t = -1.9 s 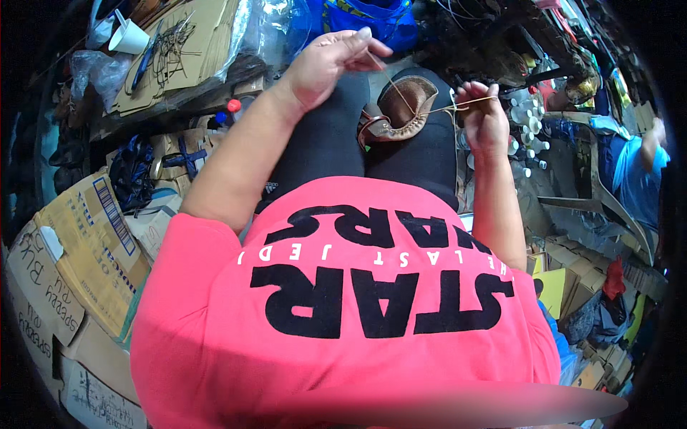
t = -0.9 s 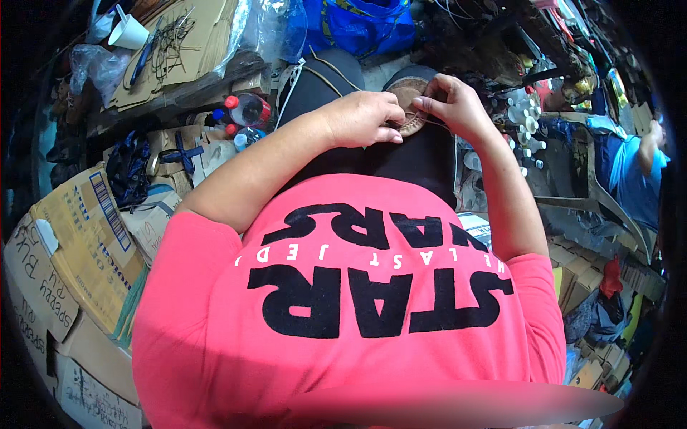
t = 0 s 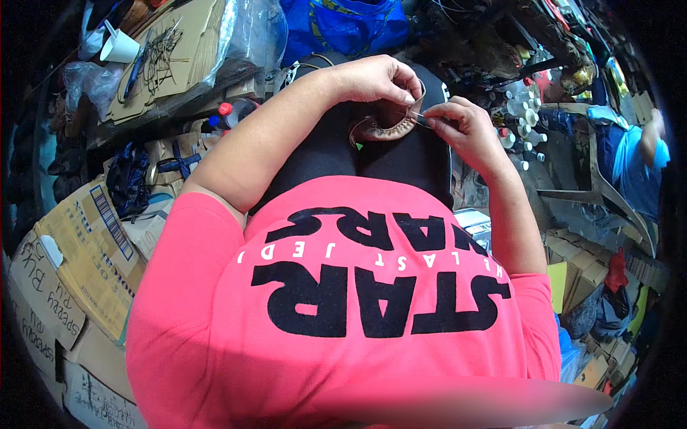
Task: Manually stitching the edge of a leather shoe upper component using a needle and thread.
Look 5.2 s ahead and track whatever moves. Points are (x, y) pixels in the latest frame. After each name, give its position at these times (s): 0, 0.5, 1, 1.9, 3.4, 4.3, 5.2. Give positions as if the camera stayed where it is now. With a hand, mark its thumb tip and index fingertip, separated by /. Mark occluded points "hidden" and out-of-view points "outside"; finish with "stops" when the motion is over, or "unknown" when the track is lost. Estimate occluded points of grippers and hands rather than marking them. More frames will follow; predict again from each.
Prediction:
tan stitching thread: (421, 120) (423, 122) (428, 126) (404, 113) (419, 119) stops
left hand: (413, 103)/(416, 101) (409, 103)/(419, 104) (404, 110)/(419, 105) (373, 112)/(391, 99) (382, 111)/(392, 106) (386, 111)/(396, 109) (390, 104)/(401, 105)
right hand: (434, 123)/(432, 116) (429, 120)/(425, 110) (432, 116)/(424, 111) (428, 136)/(416, 116) (436, 119)/(422, 112) stops

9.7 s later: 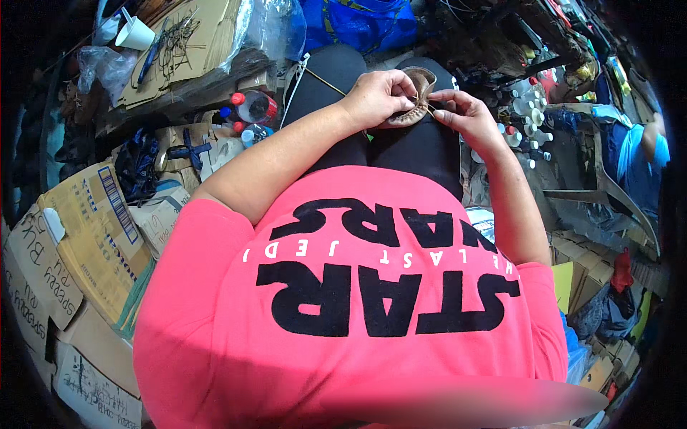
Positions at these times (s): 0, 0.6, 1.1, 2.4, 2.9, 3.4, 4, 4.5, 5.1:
tan stitching thread: (429, 112) (430, 106) (444, 110) (430, 109) (437, 106) (427, 105) stops
left hand: (410, 104)/(412, 97) (398, 102)/(398, 97) (414, 102)/(413, 98) (357, 92)/(364, 90) (416, 107)/(402, 117) (80, 75)/(74, 72) (403, 96)/(411, 80) (378, 64)/(384, 42) (421, 101)/(419, 94)
right hand: (435, 113)/(429, 99) (441, 112)/(443, 106) (481, 91)/(482, 92) (471, 116)/(468, 113) (491, 73)/(477, 81) (572, 219)/(576, 211) (436, 112)/(440, 119) (475, 113)/(467, 102) (438, 109)/(433, 101)

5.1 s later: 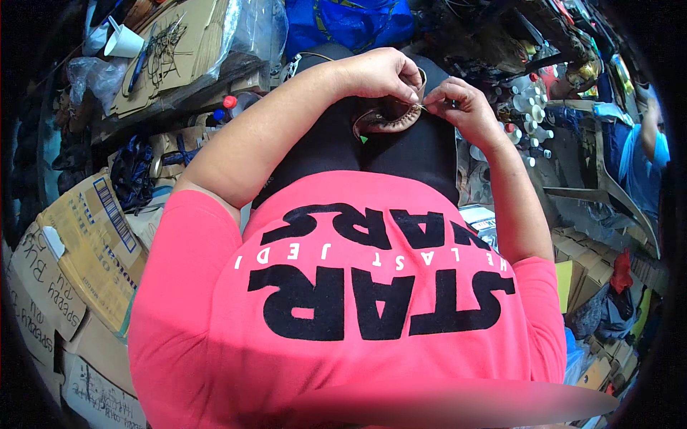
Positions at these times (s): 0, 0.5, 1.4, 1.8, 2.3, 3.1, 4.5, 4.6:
left hand: (415, 102)/(413, 94) (405, 105)/(417, 102) (398, 105)/(398, 97) (332, 23)/(341, 30) (287, 37)/(293, 47) (411, 95)/(410, 80) (415, 99)/(425, 98) (415, 99)/(425, 98)
right hand: (433, 109)/(428, 102) (437, 120)/(427, 112) (431, 120)/(439, 111) (505, 81)/(487, 80) (489, 123)/(482, 125) (424, 101)/(438, 107) (446, 119)/(440, 111) (447, 120)/(441, 112)

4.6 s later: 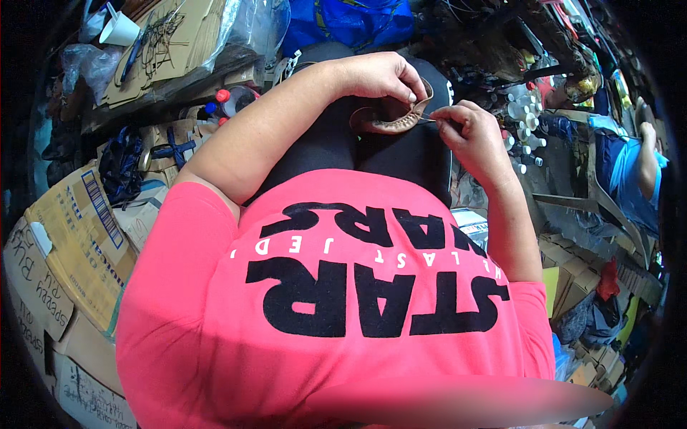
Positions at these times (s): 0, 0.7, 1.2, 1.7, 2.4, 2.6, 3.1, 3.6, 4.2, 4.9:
right hand: (444, 126)/(438, 117) (444, 126)/(438, 118) (437, 124)/(432, 113) (442, 122)/(435, 113) (435, 117)/(426, 109) (437, 118)/(430, 109) (440, 122)/(432, 112) (443, 122)/(434, 113) (443, 120)/(431, 111) (434, 122)/(427, 114)

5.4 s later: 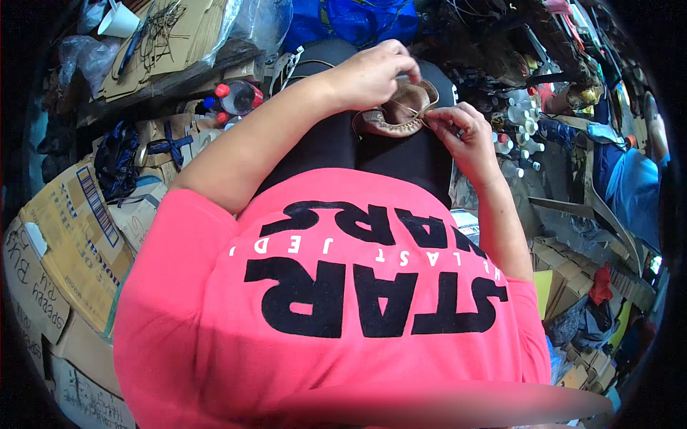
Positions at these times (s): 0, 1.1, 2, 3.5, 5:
tan stitching thread: (414, 114) (426, 123) stops
left hand: (391, 81)/(417, 82) (390, 107)/(400, 104) (389, 107)/(400, 106) (390, 108)/(401, 108) (394, 106)/(411, 109)

